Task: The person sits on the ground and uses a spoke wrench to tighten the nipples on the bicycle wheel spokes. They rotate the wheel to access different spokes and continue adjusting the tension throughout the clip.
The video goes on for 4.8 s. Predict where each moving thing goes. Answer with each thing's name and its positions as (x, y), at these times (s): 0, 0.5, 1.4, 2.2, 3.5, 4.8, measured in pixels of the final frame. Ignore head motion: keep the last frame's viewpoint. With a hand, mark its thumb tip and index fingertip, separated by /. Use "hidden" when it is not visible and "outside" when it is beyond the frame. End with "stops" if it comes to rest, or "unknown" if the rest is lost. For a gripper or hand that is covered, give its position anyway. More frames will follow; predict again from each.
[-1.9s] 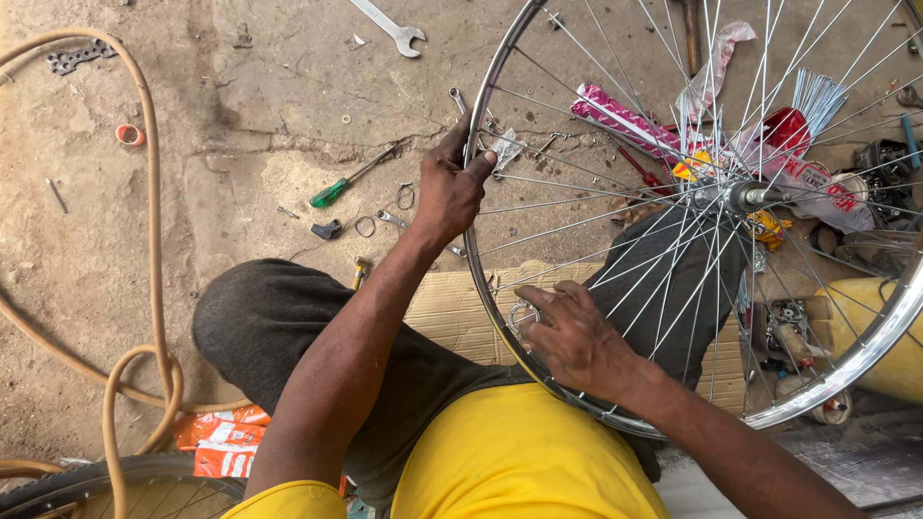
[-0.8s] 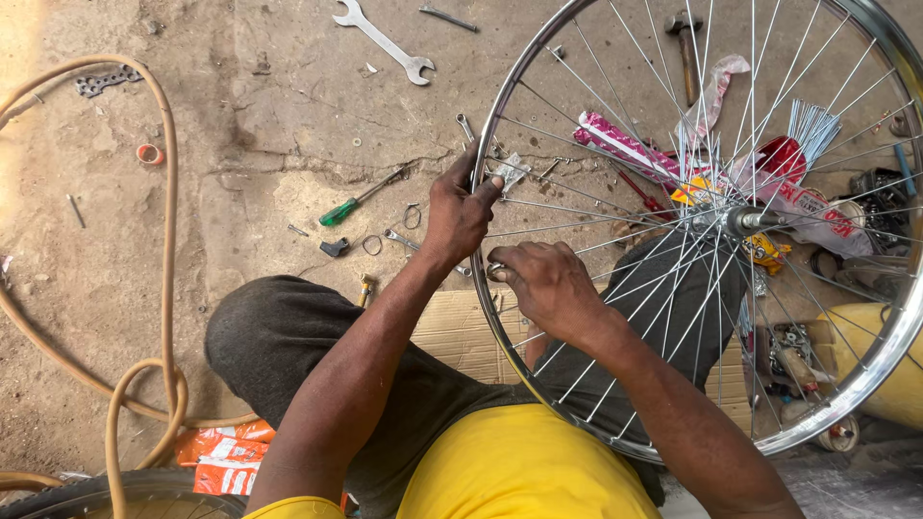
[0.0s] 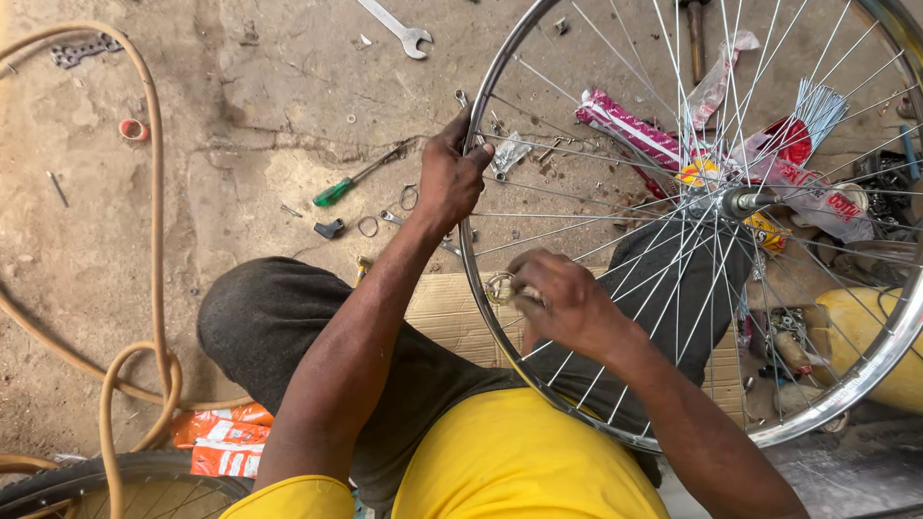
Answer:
right hand: (504, 299)/(506, 285) (526, 292)/(512, 276) (510, 312)/(497, 277) (516, 316)/(513, 298) (519, 305)/(497, 272) (510, 315)/(501, 278)

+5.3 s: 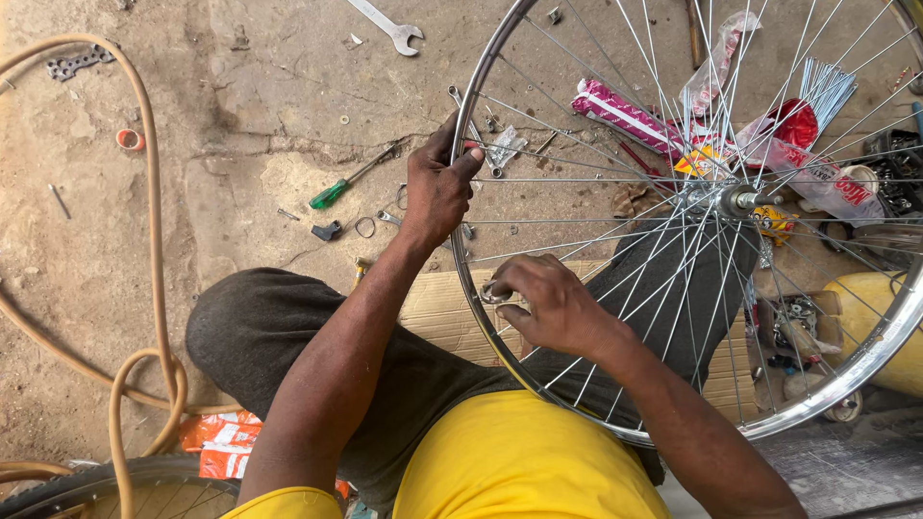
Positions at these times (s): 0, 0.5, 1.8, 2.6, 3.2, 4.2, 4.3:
silver spoked bicycle wheel: (718, 200) (713, 208) (716, 196) (704, 190) stops
round metal spoke wrench: (493, 291) (491, 296) (504, 327) (532, 283) (497, 301) stops
left hand: (477, 157)/(462, 114) (480, 154)/(460, 108) (468, 148)/(446, 103) (473, 146)/(453, 103) stops
right hand: (496, 313)/(497, 292) (503, 300)/(496, 290) (522, 346)/(514, 336) (548, 306)/(548, 290) (515, 295)/(507, 281) (506, 317)/(503, 303) (523, 290)/(512, 277)

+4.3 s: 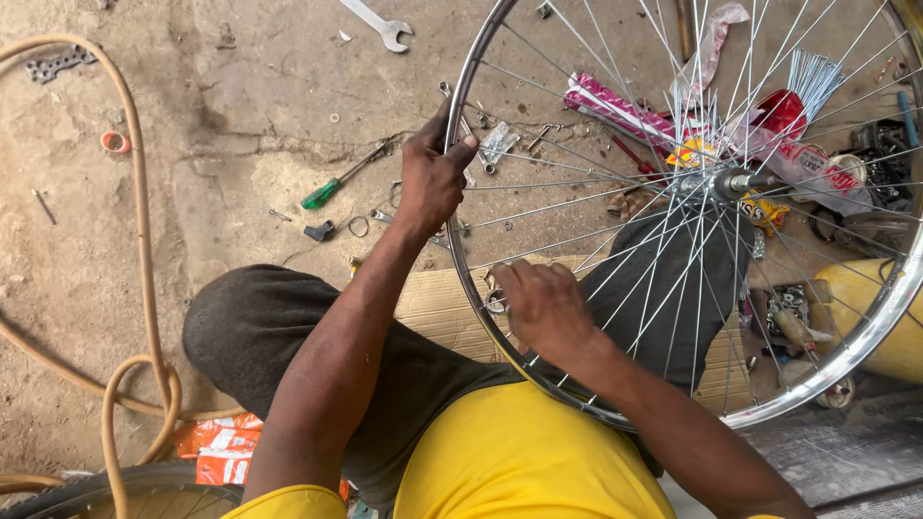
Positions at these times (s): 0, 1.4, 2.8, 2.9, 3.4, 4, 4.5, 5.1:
round metal spoke wrench: (496, 300) (505, 303) (487, 267) (491, 275) (492, 277) (487, 283) stops
left hand: (478, 140)/(456, 94) (475, 144)/(453, 99) (477, 147)/(453, 101) (477, 146)/(455, 99) (477, 152)/(460, 106) (477, 153)/(465, 113) stops
right hand: (522, 287)/(511, 273) (509, 328)/(513, 313) (491, 276)/(487, 258) (491, 281)/(489, 264) (496, 305)/(486, 279) (510, 290)/(496, 266) (489, 298)/(489, 287) (493, 300)/(488, 263)

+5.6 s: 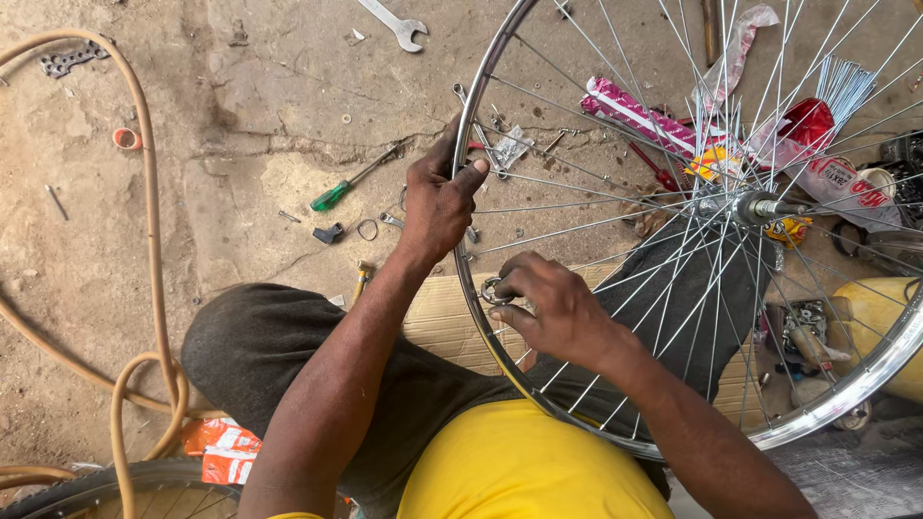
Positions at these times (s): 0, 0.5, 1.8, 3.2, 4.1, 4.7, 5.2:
round metal spoke wrench: (495, 290) (519, 281) (488, 305) (503, 308) (502, 308) (529, 262) (494, 274)
left hand: (486, 169)/(469, 124) (485, 164)/(466, 114) (479, 149)/(459, 110) (494, 159)/(467, 113) (491, 165)/(466, 120) stops
right hand: (499, 317)/(510, 295) (520, 298)/(522, 279) (505, 296)/(496, 287) (521, 323)/(517, 294) (527, 313)/(517, 295) (544, 279)/(539, 266) (493, 300)/(496, 250)

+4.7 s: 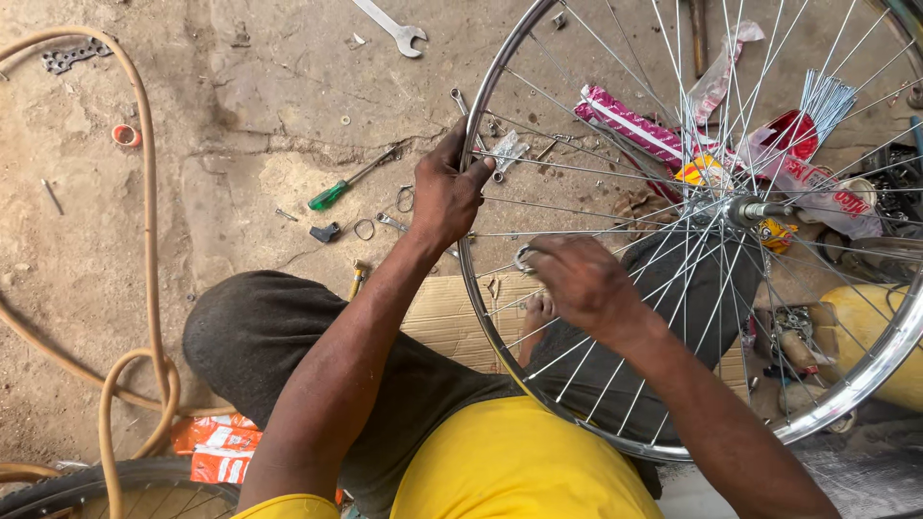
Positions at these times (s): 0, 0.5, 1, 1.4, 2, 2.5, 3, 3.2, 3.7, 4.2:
round metal spoke wrench: (528, 259) (494, 271) (496, 284) (492, 283) (500, 329) (506, 320) (508, 318) (508, 319) (506, 318) (485, 289)
left hand: (492, 162)/(468, 117) (490, 165)/(469, 121) (498, 164)/(471, 117) (490, 172)/(466, 129) (490, 139)/(470, 99) (488, 144)/(471, 98) (485, 147)/(465, 103) (485, 149)/(466, 106) (486, 146)/(463, 99) (479, 139)/(459, 95)
right hand: (542, 276)/(538, 263) (492, 297)/(496, 248) (501, 304)/(504, 278) (497, 305)/(505, 281) (519, 329)/(505, 315) (513, 340)/(500, 300) (514, 341)/(507, 316) (513, 339)/(507, 298) (519, 339)/(499, 300) (483, 296)/(485, 274)

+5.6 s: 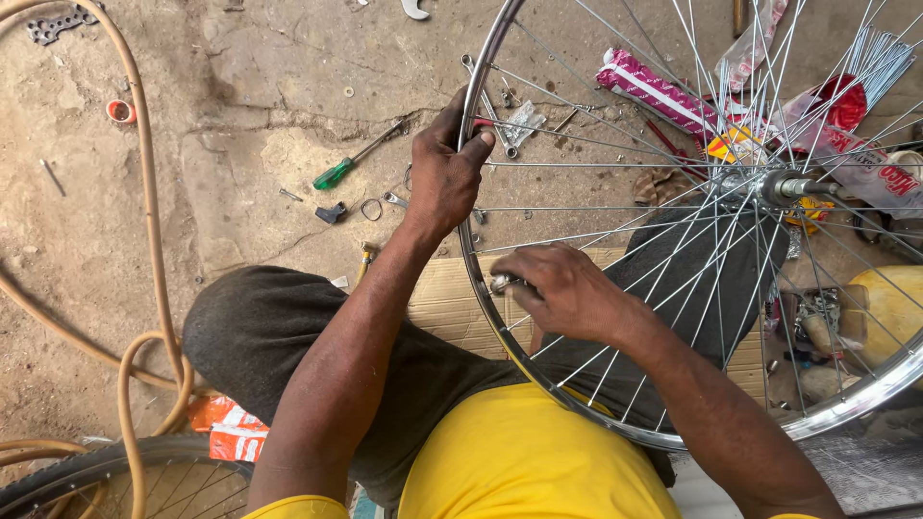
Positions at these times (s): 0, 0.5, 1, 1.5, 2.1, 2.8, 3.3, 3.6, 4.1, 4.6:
round metal spoke wrench: (503, 281) (511, 284) (511, 284) (510, 288) (536, 275) (514, 317) (512, 317) (522, 316) (504, 278) (503, 286)
right hand: (511, 293)/(499, 269) (523, 314)/(517, 291) (525, 309)/(523, 292) (514, 315)/(520, 290) (546, 297)/(537, 278) (534, 324)/(514, 305) (529, 337)/(529, 303) (539, 333)/(535, 320) (505, 289)/(505, 265) (519, 306)/(514, 290)

